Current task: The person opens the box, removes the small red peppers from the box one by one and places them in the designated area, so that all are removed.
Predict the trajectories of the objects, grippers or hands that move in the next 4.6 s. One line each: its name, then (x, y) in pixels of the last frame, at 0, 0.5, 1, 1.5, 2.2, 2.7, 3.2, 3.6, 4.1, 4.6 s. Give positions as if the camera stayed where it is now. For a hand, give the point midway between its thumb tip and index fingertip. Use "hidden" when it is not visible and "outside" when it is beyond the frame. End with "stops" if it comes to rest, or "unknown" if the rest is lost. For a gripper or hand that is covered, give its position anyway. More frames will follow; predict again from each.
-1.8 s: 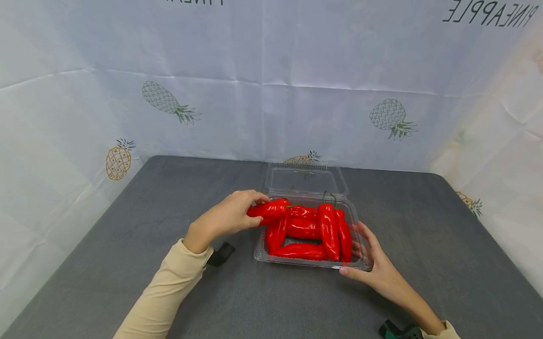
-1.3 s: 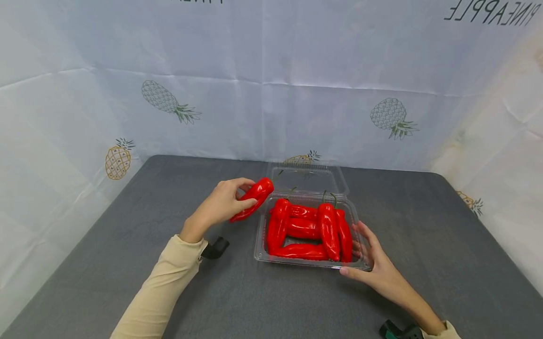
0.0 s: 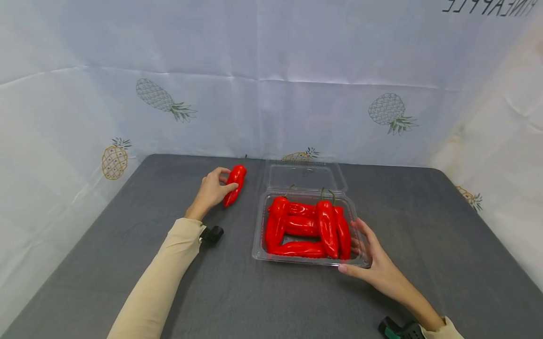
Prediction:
left hand: (231, 179) (230, 175) (228, 171) (227, 171) (226, 171) (222, 171) (224, 172) (231, 176) (243, 182) (255, 186)

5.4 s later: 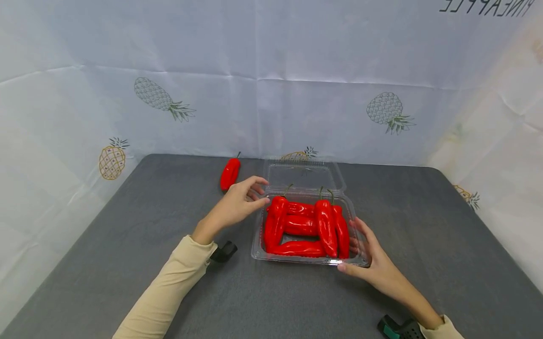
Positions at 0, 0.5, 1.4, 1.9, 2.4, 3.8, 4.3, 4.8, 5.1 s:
small red pepper: (275, 223) (275, 223) (276, 225) (276, 223) (279, 214) (268, 193) (250, 180) (237, 176) (225, 172)
left hand: (269, 195) (274, 200) (284, 211) (286, 214) (286, 201) (267, 182) (247, 168) (233, 162) (222, 160)

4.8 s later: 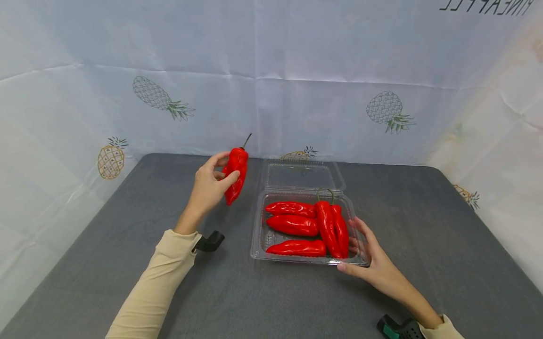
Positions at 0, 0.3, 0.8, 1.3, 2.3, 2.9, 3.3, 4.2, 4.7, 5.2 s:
small red pepper: (236, 175) (225, 171) (213, 172) (210, 174) (208, 177) (211, 174) (214, 173) stops
left hand: (232, 162) (221, 159) (207, 161) (202, 164) (201, 170) (204, 166) (206, 165) (205, 172) (203, 170) (201, 164)

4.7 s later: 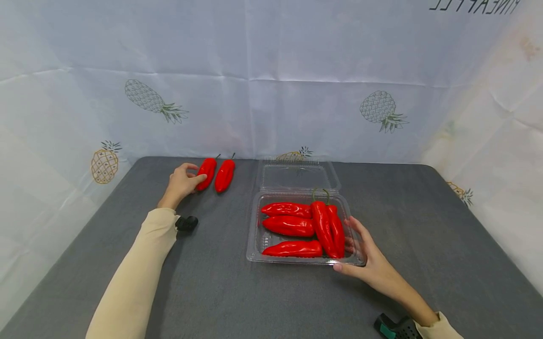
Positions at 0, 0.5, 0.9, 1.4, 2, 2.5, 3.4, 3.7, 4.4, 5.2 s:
left hand: (198, 172) (195, 166) (201, 168) (213, 171) (224, 173) (239, 178) (267, 193) (276, 200) (297, 210) (315, 216)

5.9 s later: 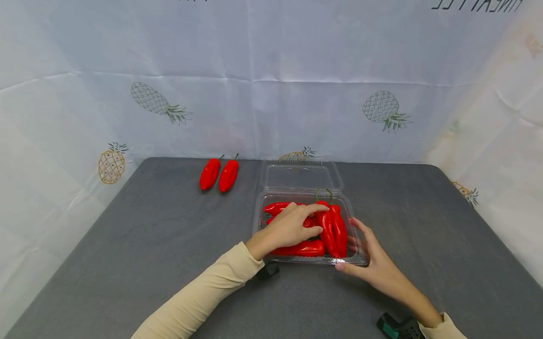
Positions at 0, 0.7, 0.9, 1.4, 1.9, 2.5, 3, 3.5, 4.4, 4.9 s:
small red pepper: (326, 227) (326, 227) (326, 227) (326, 227) (319, 220) (306, 210) (295, 202) (288, 198) (264, 186) (259, 181)
left hand: (326, 222) (328, 225) (327, 225) (331, 228) (321, 216) (309, 208) (301, 201) (288, 192) (264, 177) (253, 172)

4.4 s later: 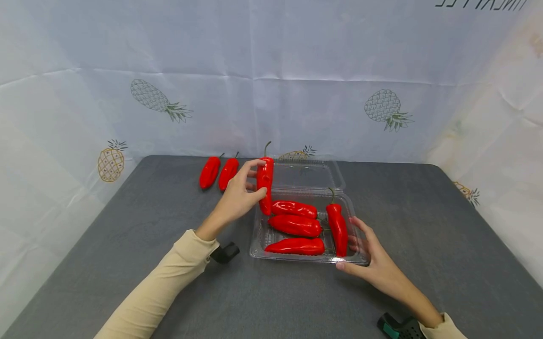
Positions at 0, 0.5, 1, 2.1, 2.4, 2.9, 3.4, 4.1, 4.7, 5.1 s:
small red pepper: (265, 185) (259, 180) (253, 173) stops
left hand: (265, 176) (254, 171) (249, 164) (246, 166) (247, 168) (249, 167) (246, 169) (247, 173) (248, 170) (251, 171)

